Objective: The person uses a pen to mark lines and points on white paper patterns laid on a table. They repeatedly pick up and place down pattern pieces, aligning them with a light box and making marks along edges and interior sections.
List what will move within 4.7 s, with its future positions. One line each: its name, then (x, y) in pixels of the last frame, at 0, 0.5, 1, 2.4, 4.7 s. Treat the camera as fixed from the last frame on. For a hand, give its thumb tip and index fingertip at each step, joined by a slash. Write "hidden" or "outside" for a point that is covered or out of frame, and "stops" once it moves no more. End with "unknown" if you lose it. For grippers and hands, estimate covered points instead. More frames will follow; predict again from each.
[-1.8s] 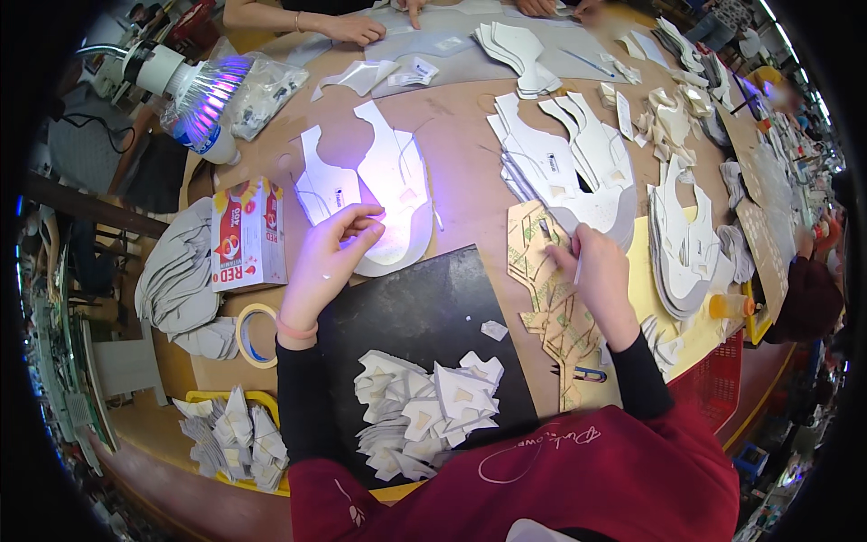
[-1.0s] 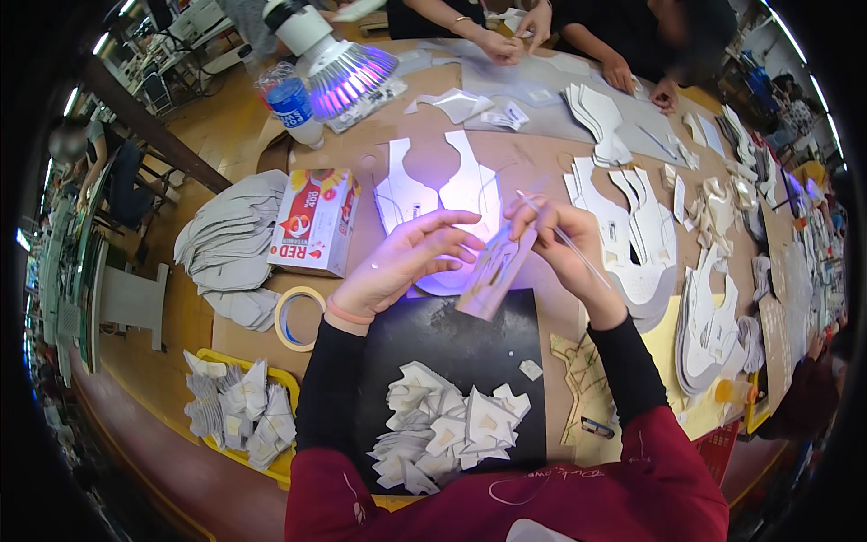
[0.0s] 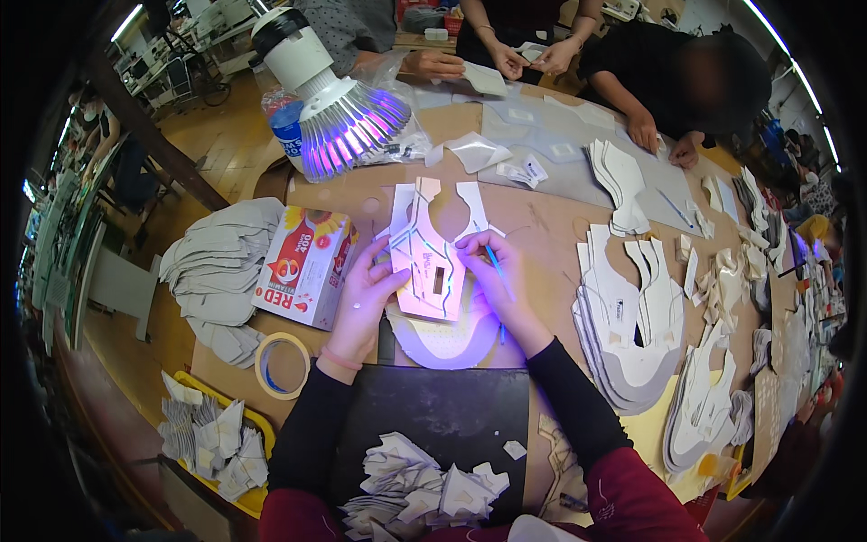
thin blue marking pen: (496, 266) (481, 272) (481, 276) (470, 274) (471, 273)
left hand: (406, 271)/(391, 240) (403, 271)/(402, 252) (402, 270)/(402, 253) (393, 270)/(393, 254) (395, 270)/(394, 251)

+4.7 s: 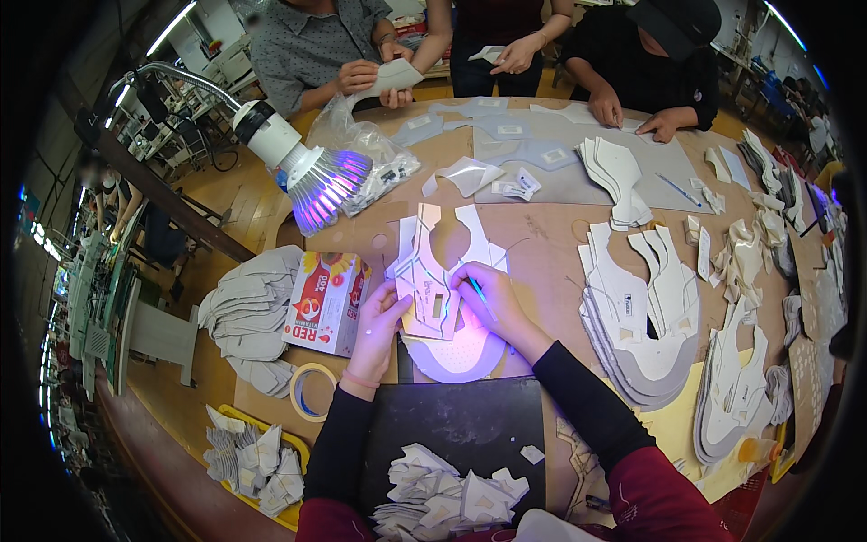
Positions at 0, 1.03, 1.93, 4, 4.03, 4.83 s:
thin blue marking pen: (478, 291) hidden (478, 292) (472, 292) (474, 292) (493, 283)

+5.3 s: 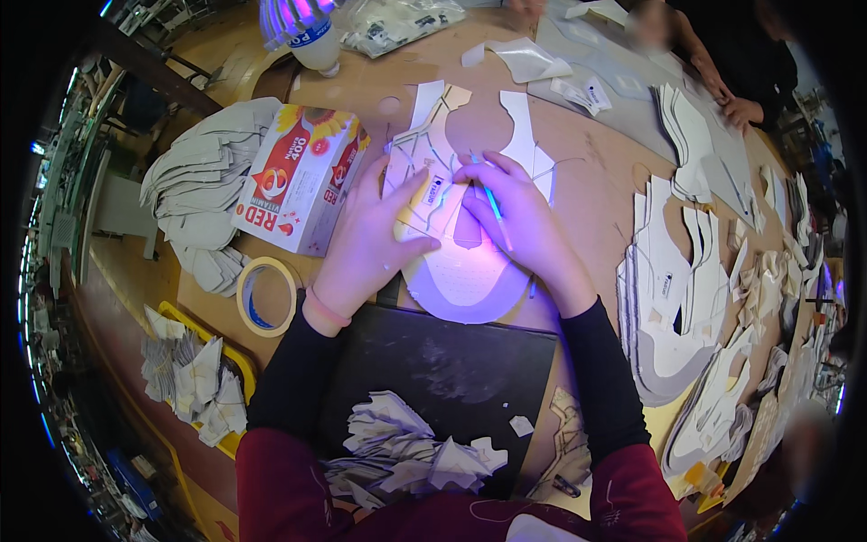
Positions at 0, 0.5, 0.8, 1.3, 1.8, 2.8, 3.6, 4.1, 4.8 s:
thin blue marking pen: (493, 203) (501, 200) (504, 198) (515, 195) (503, 202) (498, 199) stops
left hand: (424, 234)/(416, 170) (420, 218)/(403, 181) (401, 192)/(406, 173) (400, 218)/(406, 185) (421, 238)/(413, 193) (425, 235)/(411, 182) (423, 232)/(409, 185) stops
right hand: (469, 203)/(464, 177) (471, 199)/(472, 172) (470, 195)/(474, 169) (484, 185)/(483, 169) (475, 200)/(474, 173) (471, 207)/(472, 171) (470, 205)/(471, 176) (468, 203)/(470, 177) (470, 196)/(472, 173)

